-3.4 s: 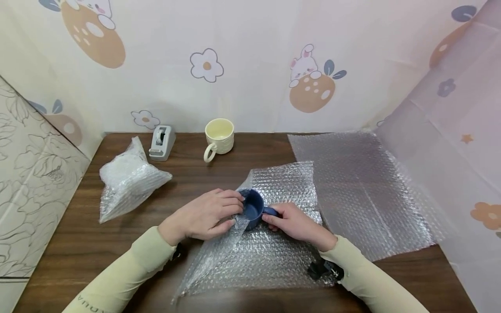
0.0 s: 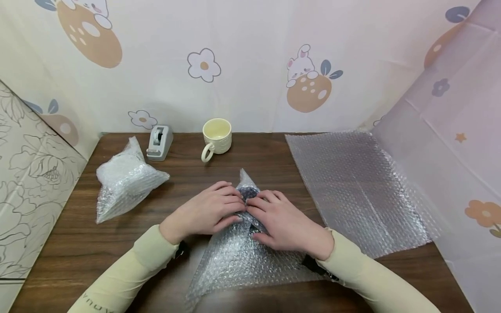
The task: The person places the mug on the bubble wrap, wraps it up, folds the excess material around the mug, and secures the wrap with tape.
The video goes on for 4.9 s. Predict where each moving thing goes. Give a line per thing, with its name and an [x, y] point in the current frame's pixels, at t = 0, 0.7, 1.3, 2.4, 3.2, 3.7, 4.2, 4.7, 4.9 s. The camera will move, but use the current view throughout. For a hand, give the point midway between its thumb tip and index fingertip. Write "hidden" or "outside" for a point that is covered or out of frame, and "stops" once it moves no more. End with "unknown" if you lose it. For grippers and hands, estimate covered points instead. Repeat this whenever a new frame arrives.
clear bubble wrap sheet: [247, 243] [249, 239] [249, 240] [246, 242] [260, 240] [262, 235] stops
left hand: [250, 216] [248, 215] [248, 215] [217, 243] [228, 221] [241, 208] [246, 215] [252, 220] [252, 219]
right hand: [255, 224] [266, 218] [265, 219] [258, 210] [256, 211] [259, 211] [262, 213] [267, 210] [266, 212]

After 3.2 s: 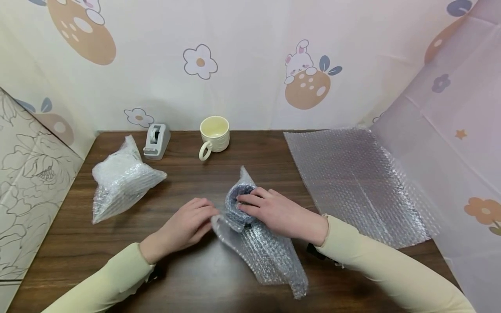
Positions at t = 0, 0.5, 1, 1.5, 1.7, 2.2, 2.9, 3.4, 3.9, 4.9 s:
clear bubble wrap sheet: [258, 239] [260, 234] [262, 235] [263, 233] [263, 233] [263, 233] [262, 232] [265, 230] [263, 230] [256, 216]
left hand: [226, 221] [238, 208] [244, 214] [250, 219] [250, 219] [251, 218] [255, 217] stops
right hand: [254, 210] [257, 210] [260, 212] [266, 209] [265, 211] [264, 209] [264, 212] [297, 236] [297, 267] [281, 230]

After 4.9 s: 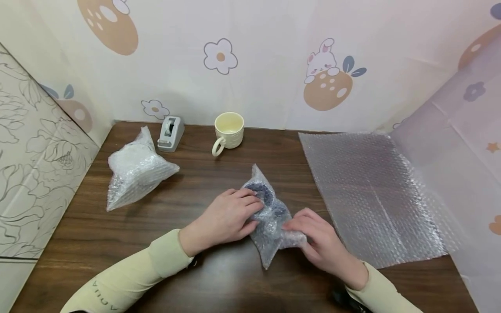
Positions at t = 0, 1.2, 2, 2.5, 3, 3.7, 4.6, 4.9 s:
clear bubble wrap sheet: [269, 217] [257, 209] [257, 209] [253, 208] stops
white bubble-wrapped bundle: [137, 170] [137, 170] [137, 170] [137, 170] [128, 168] [111, 165] stops
left hand: [268, 216] [252, 209] [261, 221] [216, 166] [196, 144] [168, 135] [182, 141] [188, 142]
right hand: [295, 234] [271, 201] [270, 217] stops

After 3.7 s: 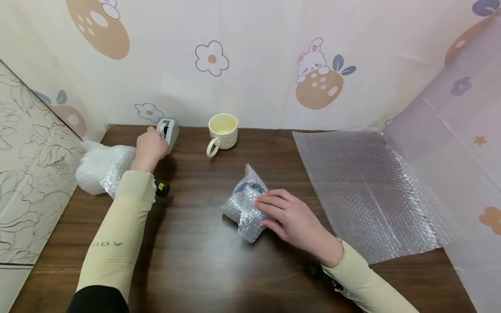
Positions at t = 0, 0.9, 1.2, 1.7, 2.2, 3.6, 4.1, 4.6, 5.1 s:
grey tape dispenser: [167, 134] [171, 136] [174, 136] [175, 136] [175, 141] [175, 136] stops
left hand: [162, 137] [176, 143] [183, 144] [181, 141] [179, 146] [181, 155] [185, 158] [182, 155] [183, 153]

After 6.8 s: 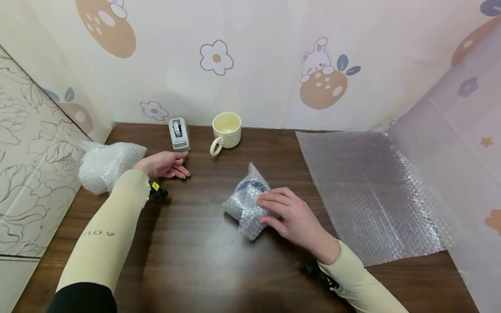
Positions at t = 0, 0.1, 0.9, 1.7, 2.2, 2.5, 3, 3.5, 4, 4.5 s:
strip of clear tape: [185, 152] [189, 153] [253, 207] [255, 201] [254, 200] [253, 199] [253, 196] [251, 195] [249, 193] [251, 190]
left hand: [191, 160] [193, 160] [256, 215] [258, 211] [254, 209] [252, 212] [249, 206] [247, 200] [244, 193] [246, 190]
right hand: [265, 213] [265, 213] [267, 208] [269, 203] [266, 197] [269, 197] [269, 198] [271, 195] stops

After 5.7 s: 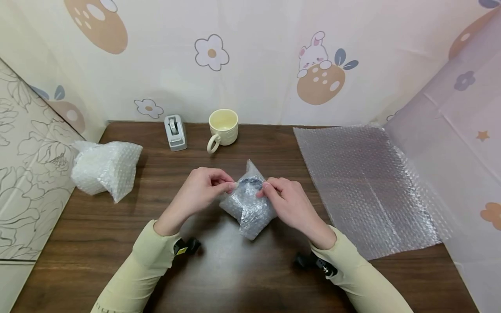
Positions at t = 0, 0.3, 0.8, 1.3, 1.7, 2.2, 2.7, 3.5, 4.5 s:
blue mug: [251, 197] [251, 197] [250, 196] [252, 196] [252, 197] [253, 197] [254, 197] [254, 197] [225, 183]
clear bubble wrap sheet: [250, 204] [249, 205] [248, 204] [252, 205] [254, 205] [256, 204] [257, 204] [257, 203] [227, 183]
strip of clear tape: [247, 187] [247, 189] [246, 190] [254, 189] [255, 188] [257, 187] [259, 187] [261, 188] hidden
left hand: [241, 187] [239, 191] [238, 192] [253, 197] [257, 211] [256, 211] [257, 212] [257, 209] [241, 212]
right hand: [269, 191] [267, 192] [269, 196] [270, 195] [270, 190] [272, 184] [275, 184] [278, 186] [253, 186]

